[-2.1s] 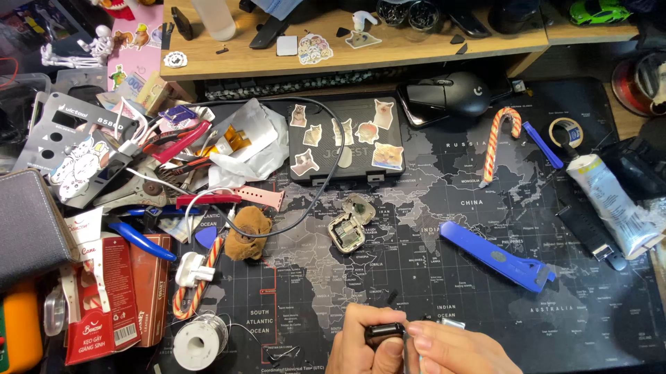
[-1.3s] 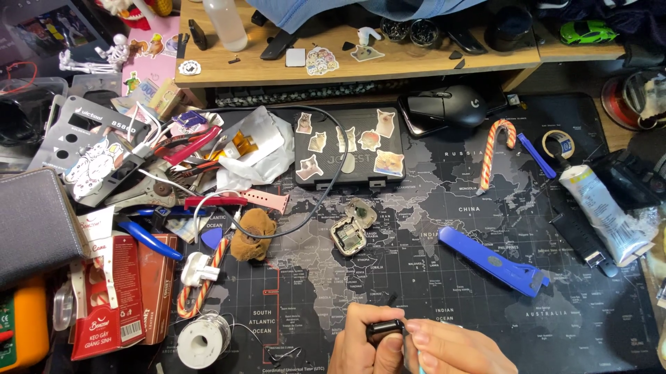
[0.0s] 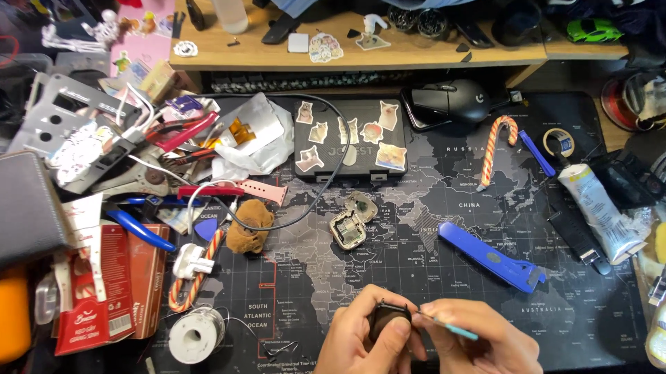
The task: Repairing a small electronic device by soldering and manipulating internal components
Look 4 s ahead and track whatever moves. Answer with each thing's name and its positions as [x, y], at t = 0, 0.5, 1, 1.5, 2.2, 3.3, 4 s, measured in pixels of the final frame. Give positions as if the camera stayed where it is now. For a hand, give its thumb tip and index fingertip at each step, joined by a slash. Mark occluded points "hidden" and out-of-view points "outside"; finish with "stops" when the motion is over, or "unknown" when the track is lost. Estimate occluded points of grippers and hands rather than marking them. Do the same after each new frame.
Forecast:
thin metal pry tool with teal grip: [447, 325] [442, 323] [434, 336] [422, 341] [416, 338] [408, 340] [430, 335]
left hand: [408, 317]/[415, 314] [406, 322]/[409, 315] [402, 327]/[407, 311] [404, 332]/[413, 314] [405, 325]/[414, 314] [407, 327]/[411, 310] [404, 325]/[406, 298]
right hand: [422, 310]/[437, 318] [419, 307]/[423, 318] [401, 323]/[419, 319] [443, 362]/[432, 327] [427, 325]/[406, 333] [413, 362]/[418, 332] [415, 324]/[416, 323]

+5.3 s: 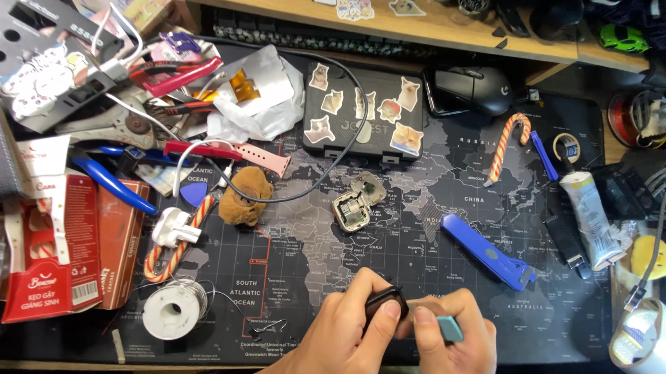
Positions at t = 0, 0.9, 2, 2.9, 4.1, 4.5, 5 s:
thin metal pry tool with teal grip: [439, 320] [429, 318] [428, 311] [426, 310] [425, 310] [426, 309] [422, 303]
left hand: [397, 304]/[389, 309] [392, 303]/[387, 299] [390, 303]/[386, 299] stops
right hand: [419, 308]/[417, 326] [412, 305]/[415, 319] [409, 301]/[416, 316] [405, 300]/[417, 319] [405, 296]/[420, 316] [404, 294]/[419, 315] [402, 291]/[420, 313]

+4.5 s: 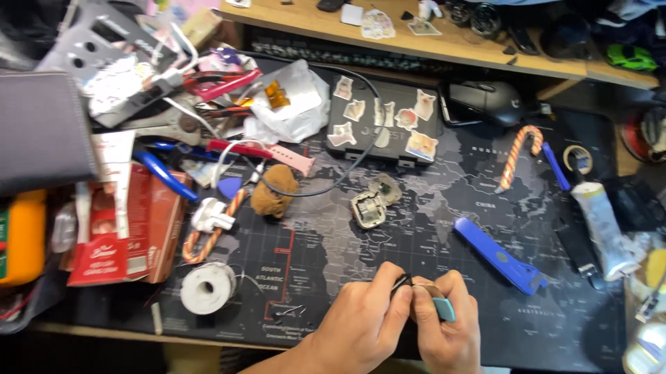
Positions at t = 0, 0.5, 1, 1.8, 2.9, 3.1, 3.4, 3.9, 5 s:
black smartwatch body: [401, 285] [398, 283] [392, 304] [394, 309] [394, 292] [394, 292] [391, 289] [386, 287] [379, 284]
thin metal pry tool with teal grip: [439, 303] [436, 297] [438, 318] [508, 326] [448, 300] [447, 302] [446, 302] [441, 297] [423, 304]
left hand: [408, 292]/[402, 288] [406, 293]/[398, 287] [402, 310]/[403, 307] [398, 330]/[422, 279] [397, 278]/[405, 284] [398, 278]/[403, 282] [400, 280]/[398, 275] [392, 281]/[392, 273] [387, 290]/[374, 269]
right hand: [419, 288]/[433, 308] [417, 284]/[433, 306] [414, 308]/[420, 305] [481, 315]/[474, 299] [424, 287]/[423, 299] [423, 288]/[421, 301] [421, 286]/[421, 302] [418, 281]/[415, 297] [410, 285]/[401, 300]

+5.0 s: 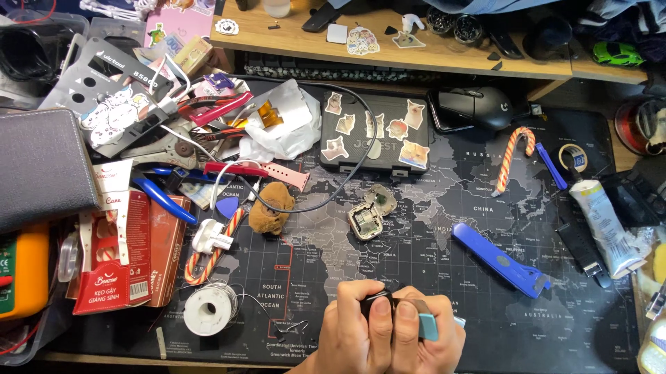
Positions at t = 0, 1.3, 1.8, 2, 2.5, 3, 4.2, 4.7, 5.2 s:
thin metal pry tool with teal grip: [423, 321] [416, 319] [417, 319] [420, 320] [423, 319] [426, 319] [432, 315] [438, 329] [421, 328]
left hand: [385, 309]/[373, 286] [377, 306]/[367, 284] [376, 306]/[368, 284] [380, 307]/[373, 285] [384, 306]/[378, 287] [383, 308]/[378, 288] [384, 297]/[391, 295] [387, 312]/[378, 288] [384, 307]/[376, 285]
right hand: [408, 302]/[401, 317] [396, 303]/[392, 315] [397, 304]/[392, 315] [400, 304]/[394, 319] [405, 302]/[396, 314] [405, 301]/[396, 315] [420, 300]/[421, 330] [423, 302]/[397, 317] [408, 308]/[398, 305]

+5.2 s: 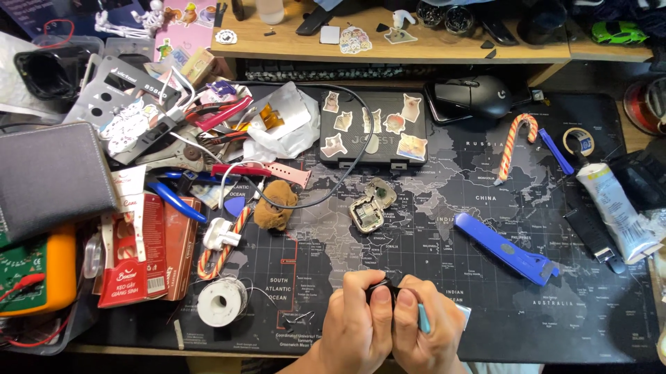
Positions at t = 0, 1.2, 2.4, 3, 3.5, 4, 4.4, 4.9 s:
black smartwatch body: [381, 291] [366, 330] [361, 299] [361, 302] [375, 297] [365, 279] [380, 288] [402, 310]
thin metal pry tool with teal grip: [421, 315] [440, 293] [453, 302] [448, 302] [440, 299] [395, 278] [399, 264] [399, 264]
left hand: [384, 295]/[377, 274] [369, 336]/[370, 319] [352, 289]/[367, 283] [351, 290]/[367, 283] [363, 284]/[366, 279] [344, 274]/[336, 278] [360, 280]/[350, 285] [382, 294]/[374, 298]
right hand: [407, 295]/[399, 293] [417, 284]/[410, 295] [447, 290]/[437, 311] [441, 293]/[428, 303] [434, 294]/[421, 286] [402, 295]/[388, 256] [409, 315]/[411, 281] [420, 334]/[420, 296]

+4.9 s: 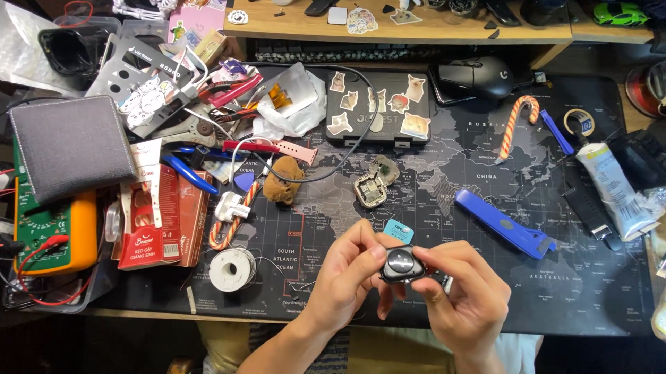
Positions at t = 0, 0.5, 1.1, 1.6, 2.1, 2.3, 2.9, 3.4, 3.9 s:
black smartwatch body: [402, 265] [407, 262] [410, 276] [395, 264] [395, 255] [397, 254] [403, 254] [349, 254] [275, 225]
left hand: [383, 250]/[376, 257] [384, 258]/[408, 247] [402, 288]/[427, 248] [381, 279]/[405, 246] [393, 268]/[404, 238] [410, 276]/[410, 245] [402, 279]/[401, 254] [351, 276]/[346, 256] [277, 239]/[274, 235]
right hand: [419, 284]/[419, 253] [423, 285]/[428, 262] [419, 297]/[429, 282] [405, 287]/[407, 272] [407, 286]/[398, 276] [412, 279]/[411, 264] [426, 257]/[448, 220] [373, 258]/[365, 201] [297, 232]/[264, 201]

